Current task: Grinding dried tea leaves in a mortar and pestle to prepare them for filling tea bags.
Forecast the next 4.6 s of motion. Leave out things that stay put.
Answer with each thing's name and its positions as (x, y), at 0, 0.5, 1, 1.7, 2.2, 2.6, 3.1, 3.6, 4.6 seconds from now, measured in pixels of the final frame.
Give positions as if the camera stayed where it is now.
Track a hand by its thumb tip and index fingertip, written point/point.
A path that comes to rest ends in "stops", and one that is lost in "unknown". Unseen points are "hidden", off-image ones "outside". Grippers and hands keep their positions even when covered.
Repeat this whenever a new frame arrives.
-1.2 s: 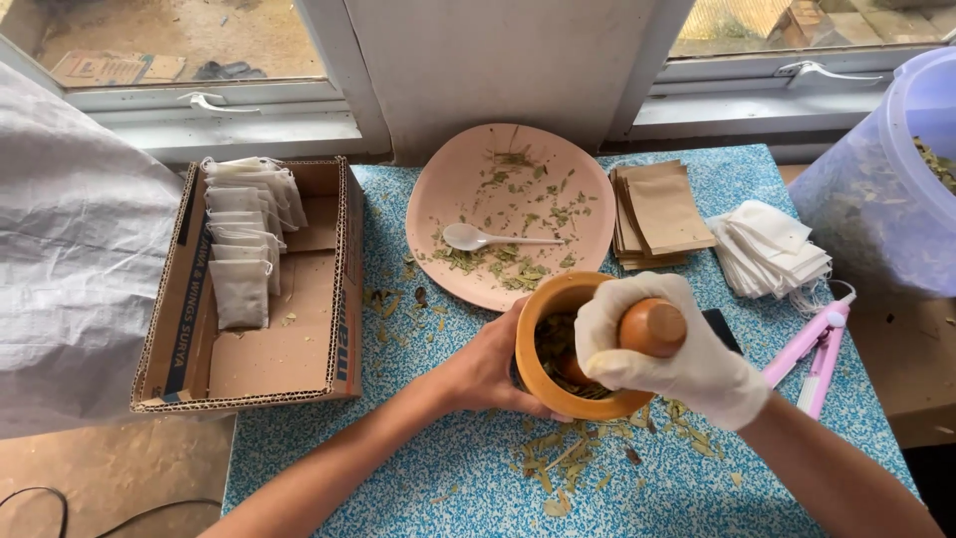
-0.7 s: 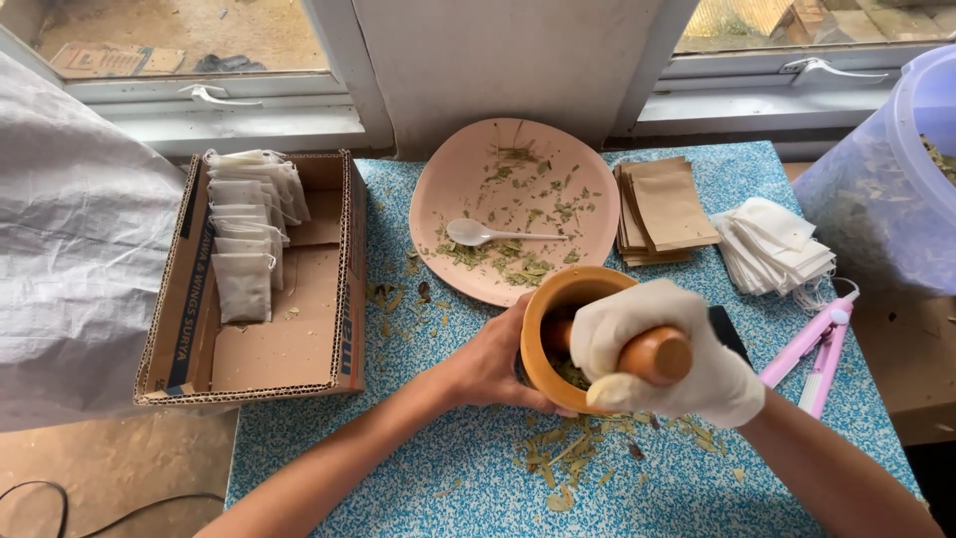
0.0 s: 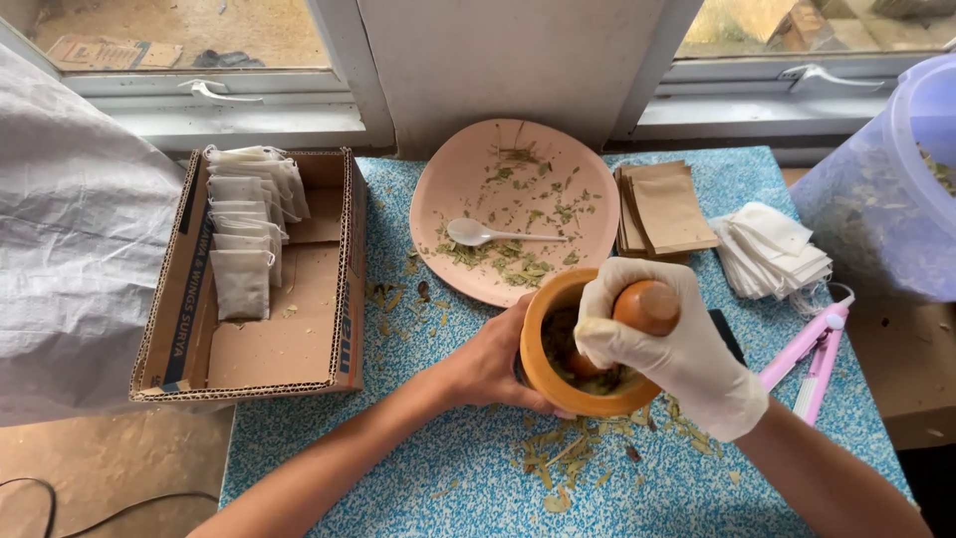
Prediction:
wooden pestle: (633, 315) (652, 295) (594, 370) (664, 360) (655, 370) (668, 309) (650, 360) (634, 371) (648, 367)
right hand: (568, 332)/(592, 337) (589, 323)/(613, 324) (535, 433)/(577, 401) (606, 381)/(636, 391) (585, 380)/(626, 400) (609, 316)/(639, 341) (577, 362)/(614, 387) (560, 381)/(602, 394) (584, 370)/(631, 394)

